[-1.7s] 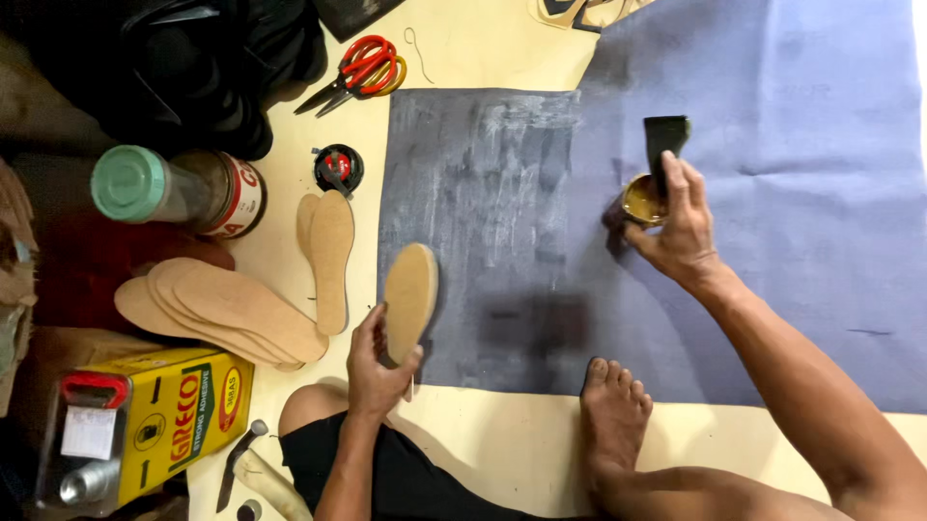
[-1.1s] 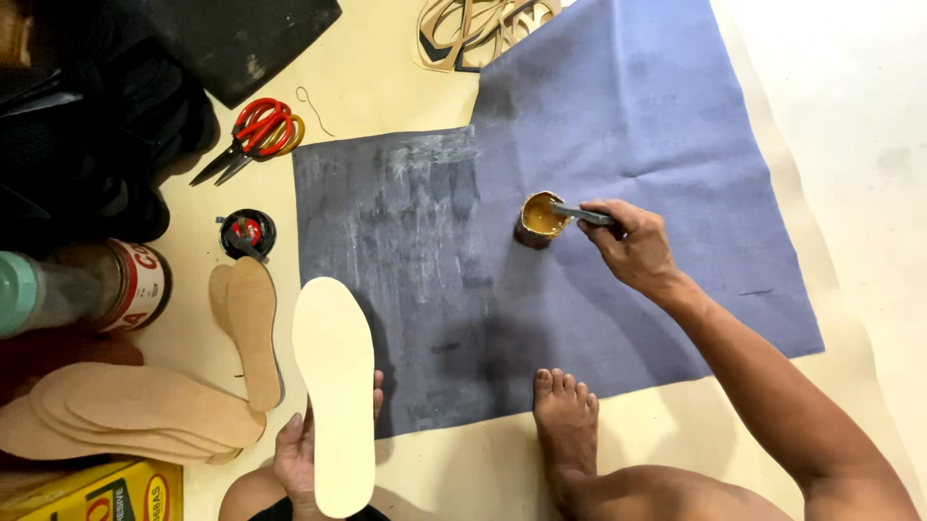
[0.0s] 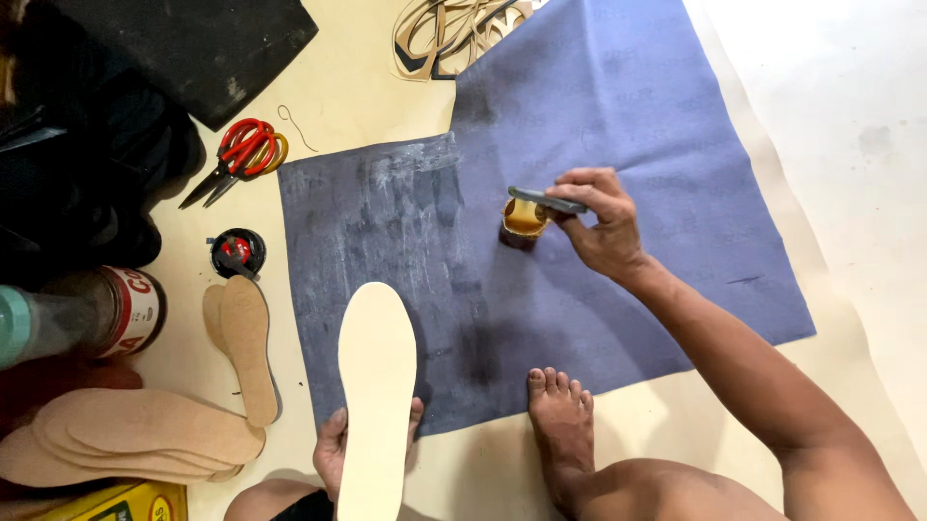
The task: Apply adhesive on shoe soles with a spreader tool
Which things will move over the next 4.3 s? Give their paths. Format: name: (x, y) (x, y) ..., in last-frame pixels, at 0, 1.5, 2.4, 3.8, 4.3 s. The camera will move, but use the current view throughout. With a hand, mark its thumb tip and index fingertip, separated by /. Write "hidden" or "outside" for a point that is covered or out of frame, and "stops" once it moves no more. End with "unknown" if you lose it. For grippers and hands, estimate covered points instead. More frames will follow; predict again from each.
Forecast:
black flat spreader: (546, 200) (483, 290) (476, 286) (434, 392) (422, 418)
cream and tan insole: (377, 401) (432, 381) (424, 387) (424, 342) (411, 320)
left hand: (344, 413)/(387, 386) (405, 388)/(434, 350) (398, 397)/(415, 343) (348, 354)/(403, 304) (379, 329)/(387, 295)
right hand: (549, 209)/(550, 192) (487, 297)/(490, 287) (477, 290)/(475, 281) (436, 391)/(425, 382) (433, 416)/(419, 416)

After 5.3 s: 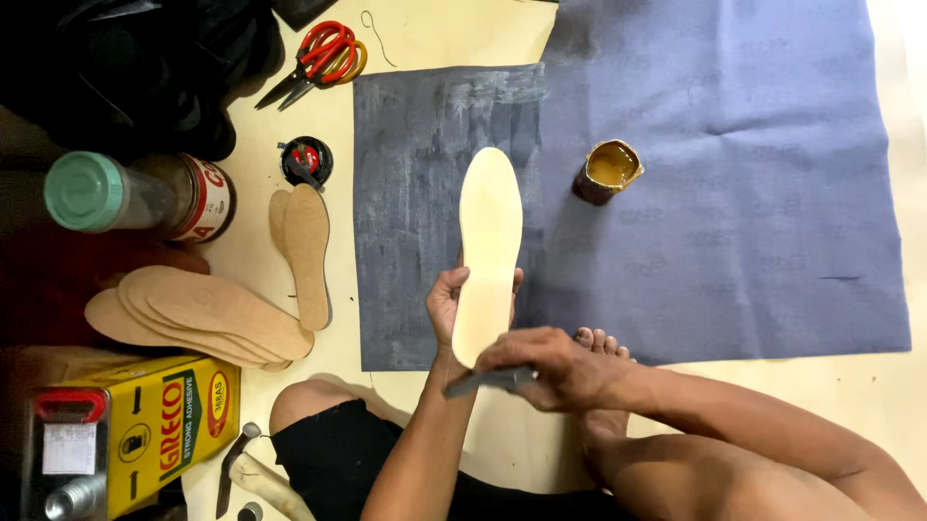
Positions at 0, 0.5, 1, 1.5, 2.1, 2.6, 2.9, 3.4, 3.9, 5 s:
black flat spreader: (490, 381) (531, 347) (507, 318) (526, 286) (507, 373) (544, 217) (532, 226) (551, 193) (510, 249) (494, 351)
cream and tan insole: (488, 258) (459, 264) (455, 253) (454, 239) (438, 237) (471, 308) (470, 320) (473, 340) (476, 327) (447, 265)
left hand: (470, 275)/(474, 236) (435, 302)/(444, 240) (439, 283)/(437, 233) (442, 273)/(435, 212) (436, 269)/(418, 215) (450, 336)/(465, 281) (446, 342)/(475, 304) (446, 353)/(480, 311) (459, 339)/(478, 295) (419, 260)/(437, 247)
right hand: (496, 377)/(477, 372) (525, 352)/(521, 346) (507, 315)/(500, 312) (526, 289)/(524, 284) (512, 374)/(504, 366) (551, 216)/(556, 219) (546, 232)/(534, 213) (554, 193)/(566, 206) (512, 257)/(514, 241) (500, 357)/(487, 347)

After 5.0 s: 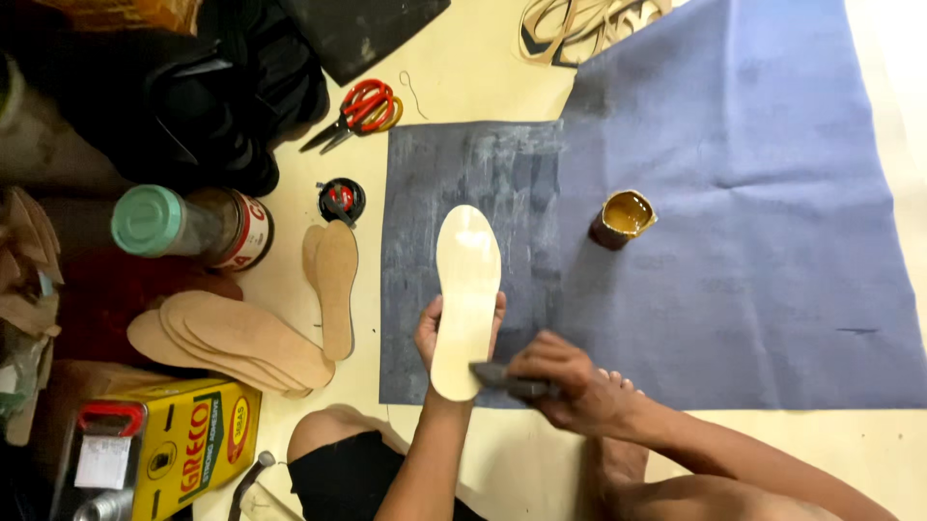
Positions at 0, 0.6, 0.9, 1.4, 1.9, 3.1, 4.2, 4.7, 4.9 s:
black flat spreader: (511, 382) (570, 340) (569, 351) (561, 357) (666, 206) (573, 265) (520, 345) (546, 287) (531, 334)
cream and tan insole: (465, 301) (471, 87) (506, 73) stops
cream and tan insole: (258, 342) (258, 342) (258, 342) (258, 342) (245, 347) (492, 335) (490, 351) stops
left hand: (441, 293)/(459, 283) (374, 129)/(408, 113) (398, 282)/(385, 267) (301, 330)/(261, 329) (266, 343)/(222, 350) (462, 325)/(498, 310) (456, 346)/(488, 328) (453, 353)/(478, 327) (454, 351)/(473, 319)
right hand: (517, 387)/(505, 377) (571, 341)/(582, 351) (573, 352)/(576, 362) (567, 361)/(581, 374) (666, 213)/(668, 207) (580, 273)/(579, 273) (519, 353)/(518, 338) (546, 296)/(546, 291) (530, 343)/(531, 327)

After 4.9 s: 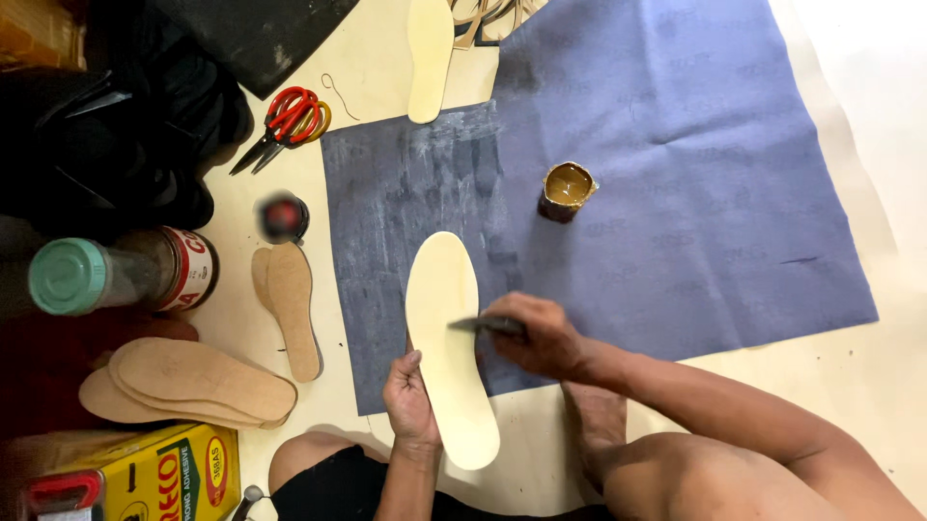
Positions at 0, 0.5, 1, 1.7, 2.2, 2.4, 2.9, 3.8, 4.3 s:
black flat spreader: (487, 326) (488, 261) (483, 266) (470, 361) (500, 295) (513, 368) (494, 305) (482, 355) (489, 332)
cream and tan insole: (448, 350) (455, 354) (463, 352) (461, 312) (474, 296) (466, 293) (466, 290) (428, 248) (447, 265)
left hand: (417, 355)/(432, 319) (423, 354)/(446, 321) (431, 336)/(468, 319) (388, 322)/(444, 277) (442, 306)/(451, 268) (440, 309)/(438, 265) (440, 311)/(435, 268) (409, 273)/(398, 233) (425, 293)/(423, 252)
right hand: (487, 335)/(486, 319) (495, 266)/(509, 285) (485, 272)/(496, 276) (467, 362)/(457, 353) (503, 321)/(493, 310) (514, 362)/(507, 353) (492, 307)/(483, 301) (485, 356)/(479, 351) (491, 337)/(486, 325)

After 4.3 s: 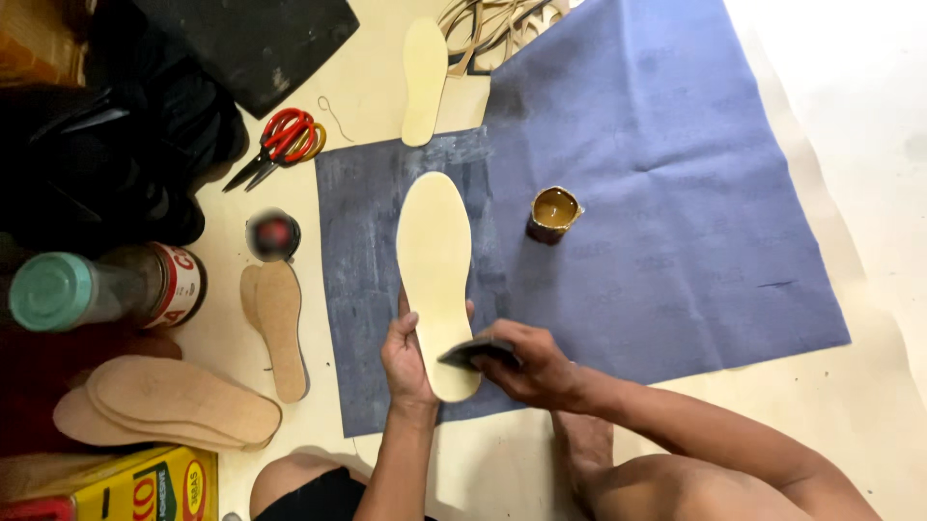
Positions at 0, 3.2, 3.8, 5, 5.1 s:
black flat spreader: (478, 353) (570, 189) (549, 235) (484, 298) (495, 259)
cream and tan insole: (437, 287) (525, 10) stops
cream and tan insole: (185, 398) (310, 355) (438, 320) (446, 348) (446, 358)
left hand: (415, 314)/(414, 273) (491, 380)/(507, 353) (403, 330)/(424, 318) (418, 366)/(455, 329) (417, 370)/(457, 334)
right hand: (480, 357)/(475, 346) (572, 199)/(569, 188) (555, 240)/(551, 240) (481, 303)/(486, 301) (498, 260)/(505, 271)

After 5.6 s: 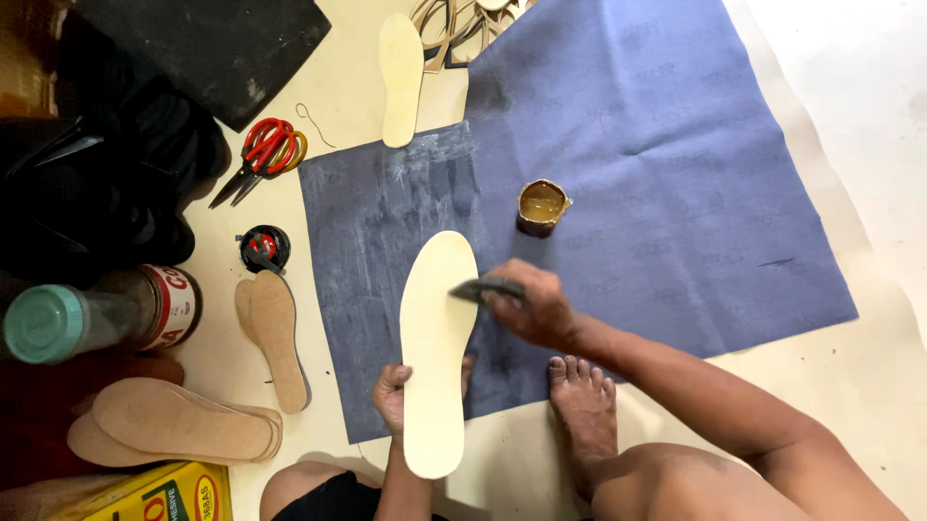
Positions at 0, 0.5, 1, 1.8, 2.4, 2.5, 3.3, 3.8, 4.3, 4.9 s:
black flat spreader: (485, 291) (565, 181) (553, 207) (514, 227) (459, 390) (462, 363) (464, 383) (458, 356) (444, 355) (454, 372)
cream and tan insole: (436, 353) (415, 361) (428, 339) (466, 347) (458, 320) (457, 319) (441, 307) (445, 308) (430, 304) (427, 313)
left hand: (408, 373)/(446, 326) (380, 369)/(406, 349) (399, 357)/(412, 341) (436, 372)/(452, 315) (376, 340)/(434, 289) (373, 340)/(430, 286) (409, 337)/(415, 290) (406, 335)/(427, 295) (398, 338)/(412, 279) (401, 357)/(393, 293)
right hand: (487, 294)/(485, 292) (564, 189)/(567, 182) (565, 212)/(553, 199) (514, 226)/(526, 245) (462, 379)/(451, 373) (465, 354)/(455, 344) (477, 371)/(459, 369) (454, 355)/(443, 348) (459, 363)/(445, 359) (477, 359)/(452, 370)

